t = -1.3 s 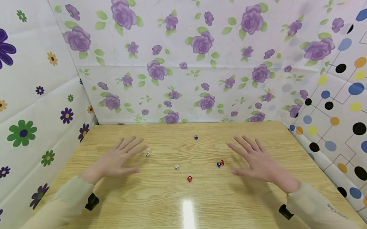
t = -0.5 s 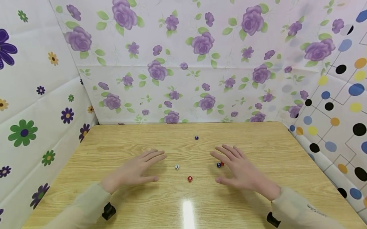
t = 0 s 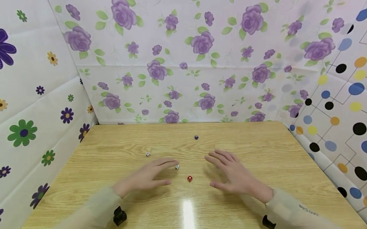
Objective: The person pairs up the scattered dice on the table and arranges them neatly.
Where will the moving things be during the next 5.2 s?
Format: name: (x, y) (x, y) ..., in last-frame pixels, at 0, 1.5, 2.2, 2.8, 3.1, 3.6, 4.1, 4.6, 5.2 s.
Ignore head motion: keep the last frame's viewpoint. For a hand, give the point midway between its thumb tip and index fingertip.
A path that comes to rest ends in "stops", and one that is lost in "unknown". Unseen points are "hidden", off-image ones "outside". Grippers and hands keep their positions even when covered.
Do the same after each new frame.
left hand: (173, 170) (187, 177) (185, 179) (185, 180) (185, 180) (186, 183) stops
right hand: (206, 168) (198, 170) (195, 172) (192, 175) (191, 179) (189, 181) (189, 184) (189, 183) (192, 180)

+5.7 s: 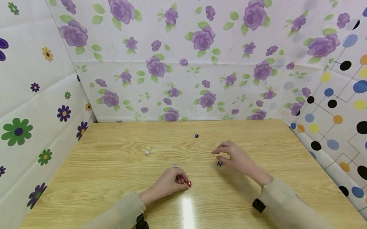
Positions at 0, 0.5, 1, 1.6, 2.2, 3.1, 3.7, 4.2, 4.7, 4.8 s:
red die: (223, 161) (223, 161) (223, 162) (222, 168) (209, 175) (196, 182) stops
right hand: (211, 155) (219, 158) (220, 160) (219, 167) (207, 175) (195, 181) (192, 182) stops

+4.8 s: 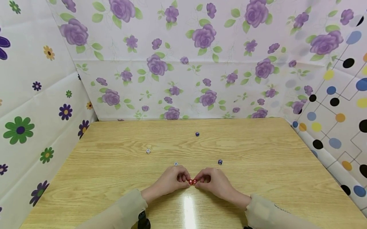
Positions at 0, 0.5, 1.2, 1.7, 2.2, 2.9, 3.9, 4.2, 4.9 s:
blue die: (220, 162) (220, 162) (220, 162) (220, 162) (220, 162) hidden (218, 162) (213, 162) (198, 168)
right hand: (193, 182) (192, 182) (192, 182) (192, 182) (192, 182) (213, 156) (215, 162) (210, 162) (197, 168)

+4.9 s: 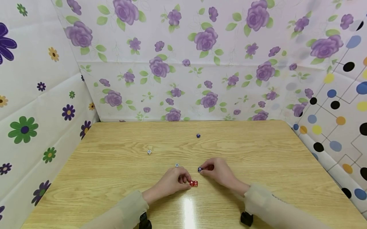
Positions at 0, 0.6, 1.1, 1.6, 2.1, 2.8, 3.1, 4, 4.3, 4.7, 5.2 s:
left hand: (188, 183) (188, 183) (188, 183) (188, 183) (188, 183) (188, 179) (187, 164) (194, 134) (195, 134) (195, 136) (194, 141)

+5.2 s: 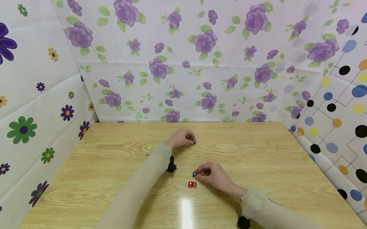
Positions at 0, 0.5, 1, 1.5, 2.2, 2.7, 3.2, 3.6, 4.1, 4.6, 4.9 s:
blue die: (194, 142) (193, 152) (190, 162) (188, 166) (187, 169) (187, 172) (188, 173) stops
left hand: (192, 141) (191, 152) (188, 161) (186, 165) (185, 168) (185, 170) (186, 173) stops

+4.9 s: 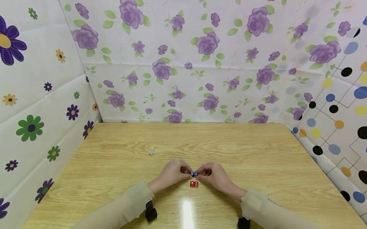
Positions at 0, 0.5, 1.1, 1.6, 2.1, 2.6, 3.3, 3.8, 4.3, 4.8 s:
white die: (151, 153) (151, 153) (151, 153) (151, 153) (151, 153) (151, 153) (151, 153) (154, 155) (166, 162) (171, 164)
left hand: (190, 173) (190, 173) (190, 173) (190, 173) (188, 169) (161, 148) (150, 152) (154, 155) (166, 162) (171, 163)

